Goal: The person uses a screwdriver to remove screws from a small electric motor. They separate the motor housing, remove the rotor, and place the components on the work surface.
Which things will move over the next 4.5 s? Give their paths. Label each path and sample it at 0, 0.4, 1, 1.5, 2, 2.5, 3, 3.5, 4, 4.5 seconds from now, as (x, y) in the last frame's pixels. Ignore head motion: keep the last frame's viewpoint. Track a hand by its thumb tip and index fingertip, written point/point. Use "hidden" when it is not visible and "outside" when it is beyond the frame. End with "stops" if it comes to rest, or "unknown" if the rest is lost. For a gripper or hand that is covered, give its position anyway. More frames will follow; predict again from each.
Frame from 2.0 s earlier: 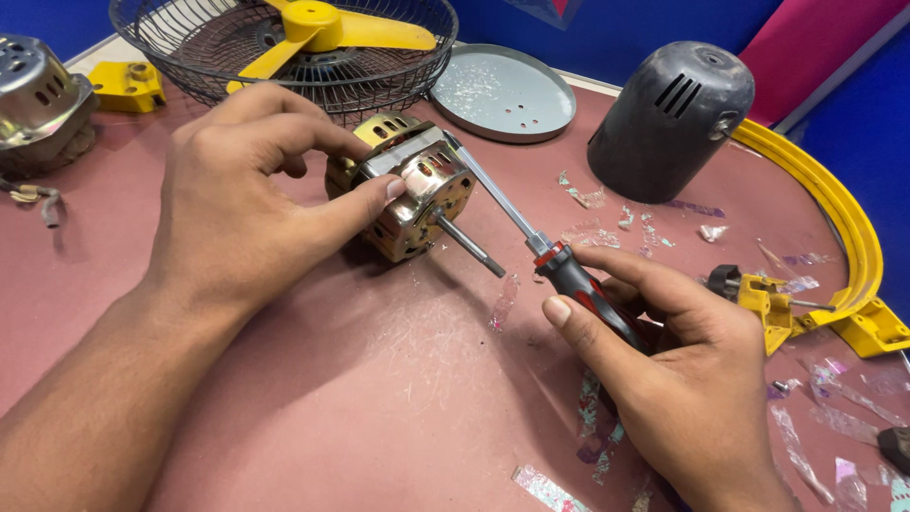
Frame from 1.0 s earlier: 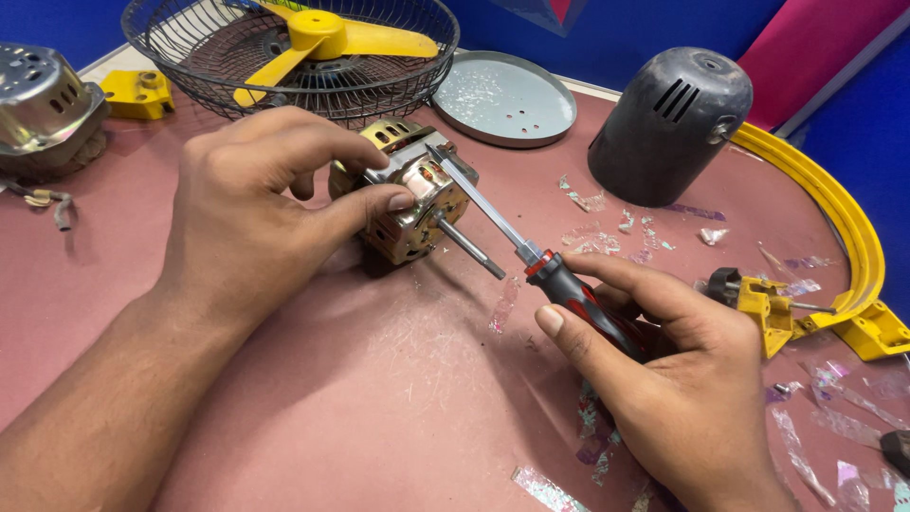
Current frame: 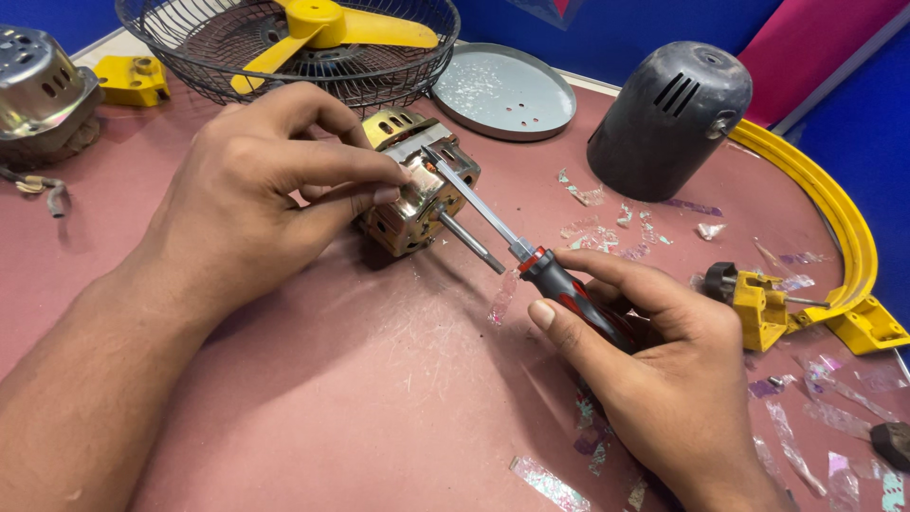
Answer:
screwdriver with red and black handle: (533, 262) (538, 259) (536, 259) (536, 258) (536, 258) (548, 248) (540, 255) stops
small metal nut: hidden hidden hidden hidden hidden (222, 188) (266, 226) stops
left hand: (365, 198)/(394, 168) (369, 198)/(396, 168) (395, 195)/(406, 171) (392, 160)/(396, 140) (353, 126)/(358, 105) (198, 186)/(209, 160) (248, 247)/(252, 222) (240, 229)/(258, 199) (243, 249)/(257, 226) (253, 283)/(274, 263)
right hand: (543, 315)/(561, 263) (548, 312)/(562, 260) (545, 312)/(564, 258) (544, 314)/(560, 259) (545, 314)/(560, 260) (555, 299)/(572, 243) (547, 308)/(567, 253) stops

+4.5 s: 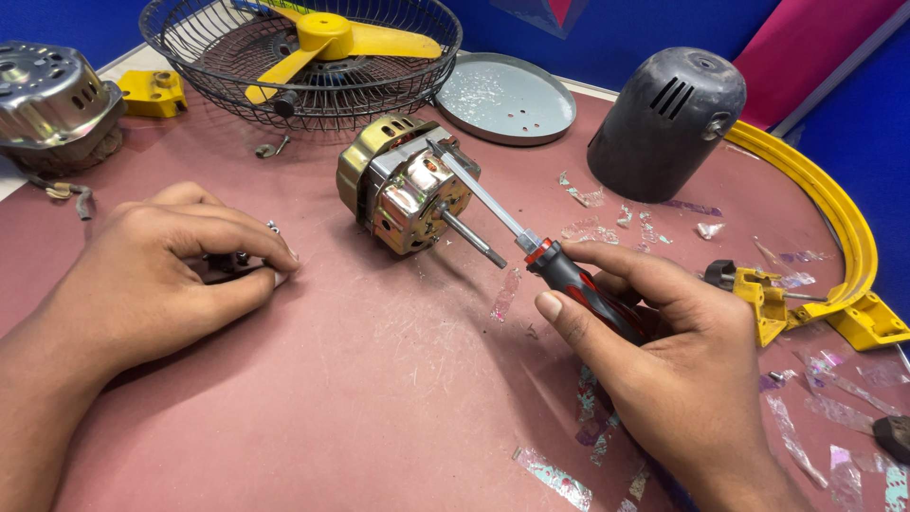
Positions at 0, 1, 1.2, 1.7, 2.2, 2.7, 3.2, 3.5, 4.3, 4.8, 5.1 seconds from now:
small metal electric motor with shaft: (405, 185) (405, 185) (405, 185) (405, 185) (405, 185) (405, 185) (405, 185) (405, 185) (420, 175) stops
screwdriver with red and black handle: (542, 255) (543, 254) (543, 255) (541, 254) (541, 254) (539, 254) (531, 250) (548, 242) (518, 265) stops
left hand: (266, 284)/(286, 264) (254, 291)/(277, 273) (277, 287)/(291, 241) (269, 276)/(282, 253) (279, 268)/(281, 235) (284, 269)/(274, 232) (181, 94)/(202, 86) (369, 98)/(345, 49) (388, 177)/(374, 152) stops
right hand: (550, 307)/(569, 253) (551, 306)/(570, 253) (551, 305)/(569, 252) (550, 307)/(569, 253) (549, 305)/(568, 254) (549, 307)/(565, 252) (540, 301)/(557, 250) (554, 291)/(569, 242) (532, 312)/(544, 257) (545, 315)/(542, 253) (542, 324)/(538, 257)

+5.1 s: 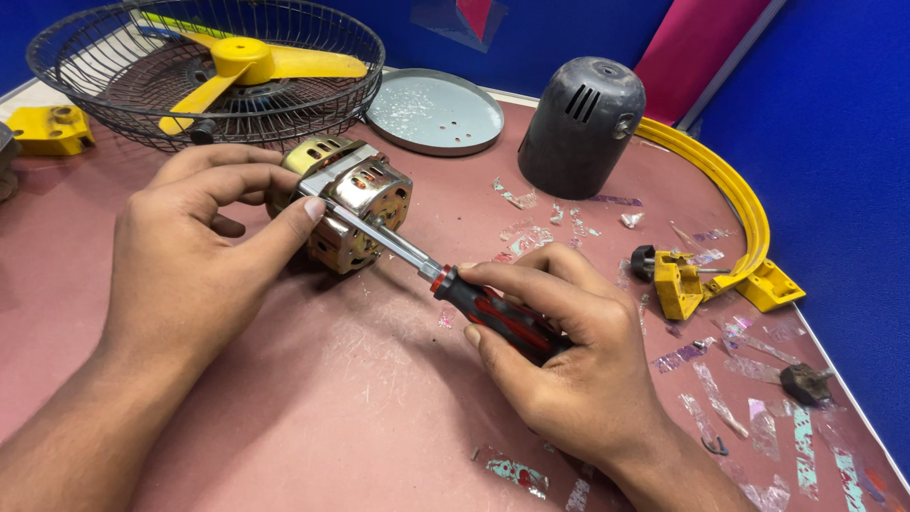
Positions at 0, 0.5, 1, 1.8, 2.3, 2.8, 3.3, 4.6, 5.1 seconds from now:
right hand: (479, 334)/(466, 272) (472, 332)/(464, 287) (469, 331)/(466, 265) (477, 336)/(462, 266) (476, 336)/(461, 273) (478, 324)/(462, 268) (461, 343)/(456, 252) (457, 339)/(457, 273) (468, 337)/(463, 267)

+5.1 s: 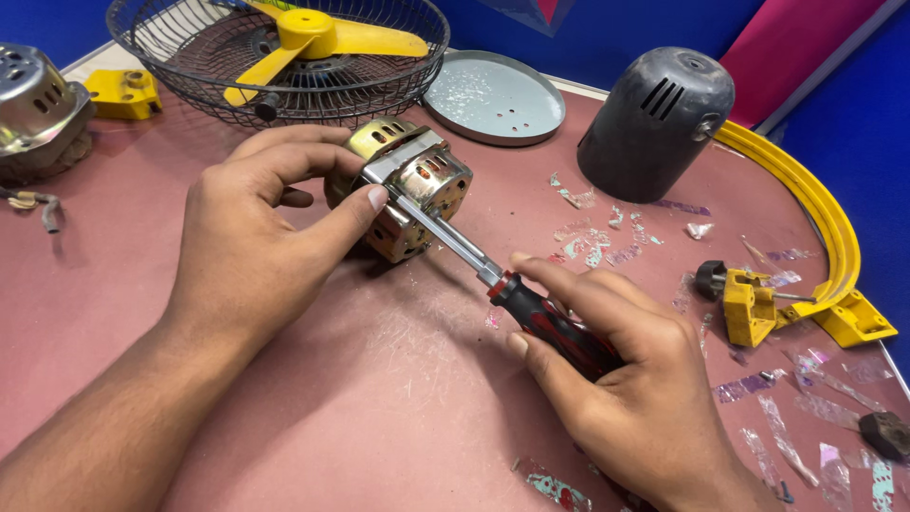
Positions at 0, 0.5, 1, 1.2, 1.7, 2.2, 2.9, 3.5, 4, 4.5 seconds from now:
small metal electric motor with shaft: (404, 189) (404, 193) (399, 196) (400, 194) (400, 197) (390, 192) (399, 186) (395, 195) (390, 189) (399, 167)
screwdriver with red and black handle: (503, 287) (502, 290) (499, 287) (498, 282) (502, 288) (505, 290) (535, 257) (566, 239) stops
left hand: (371, 195)/(363, 174) (374, 200)/(361, 177) (368, 198)/(357, 176) (366, 197)/(358, 177) (367, 202)/(357, 183) (423, 248)/(331, 129) (429, 229)/(343, 129) (439, 215)/(384, 121) (433, 200)/(364, 99) (423, 142)/(368, 76)
right hand: (521, 345)/(522, 269) (524, 346)/(522, 280) (531, 338)/(521, 288) (529, 346)/(529, 276) (521, 338)/(529, 284) (520, 344)/(532, 272) (534, 312)/(552, 263) (557, 286)/(560, 260) stops

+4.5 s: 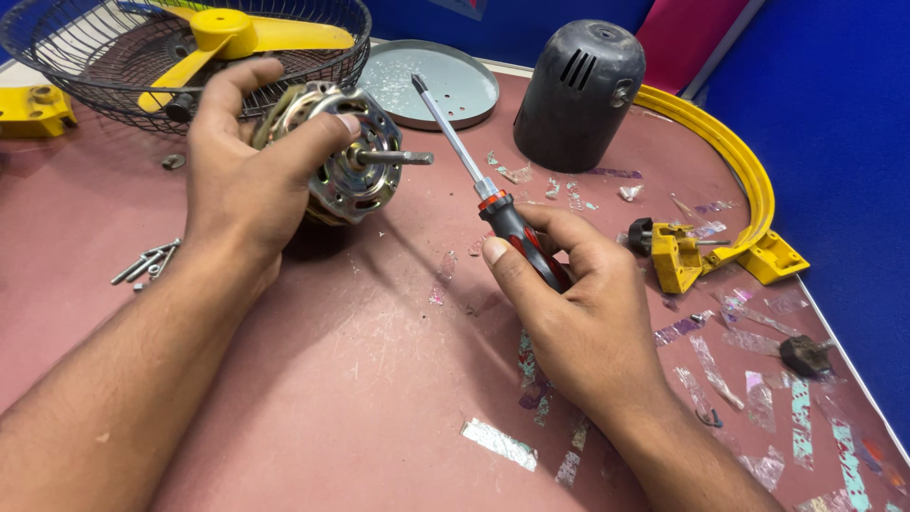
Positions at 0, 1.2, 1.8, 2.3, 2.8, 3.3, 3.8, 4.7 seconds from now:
small metal electric motor with shaft: (327, 154) (355, 183) (348, 177) (350, 173) (354, 170) (359, 169) (373, 174) (370, 181)
screwdriver with red and black handle: (495, 205) (493, 194) (530, 211) (542, 228) (549, 226) (548, 227) (566, 232) (553, 254)
left hand: (345, 124)/(284, 65) (387, 227)/(308, 88) (382, 212)/(302, 115) (376, 195)/(310, 119) (383, 190)/(317, 118) (391, 198)/(317, 125) (401, 213)/(332, 142) (400, 215)/(340, 135)
right hand: (490, 250)/(496, 224) (493, 243)/(501, 213) (544, 246)/(548, 206) (570, 259)/(565, 223) (570, 268)/(567, 221) (566, 246)/(572, 235) (570, 256)/(581, 230) (575, 267)/(569, 251)

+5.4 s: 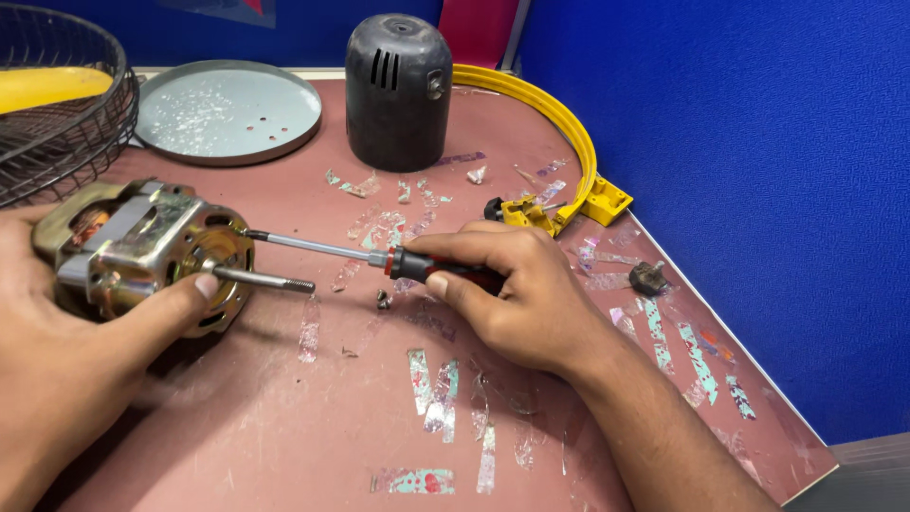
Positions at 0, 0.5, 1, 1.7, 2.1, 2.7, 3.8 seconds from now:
small metal electric motor with shaft: (146, 259) (147, 246) (157, 252) (158, 251) (158, 249) (151, 246) (151, 227)
left hand: (205, 278)/(113, 216) (204, 268)/(114, 206) (215, 274)/(130, 215) (209, 282)/(173, 239) (209, 278)/(210, 272) (205, 282)/(205, 257) (214, 252)/(78, 192)
right hand: (438, 284)/(412, 246) (417, 280)/(411, 232) (429, 282)/(426, 246) (439, 280)/(426, 248) (428, 297)/(424, 241) (415, 298)/(426, 247) (418, 286)/(409, 259)

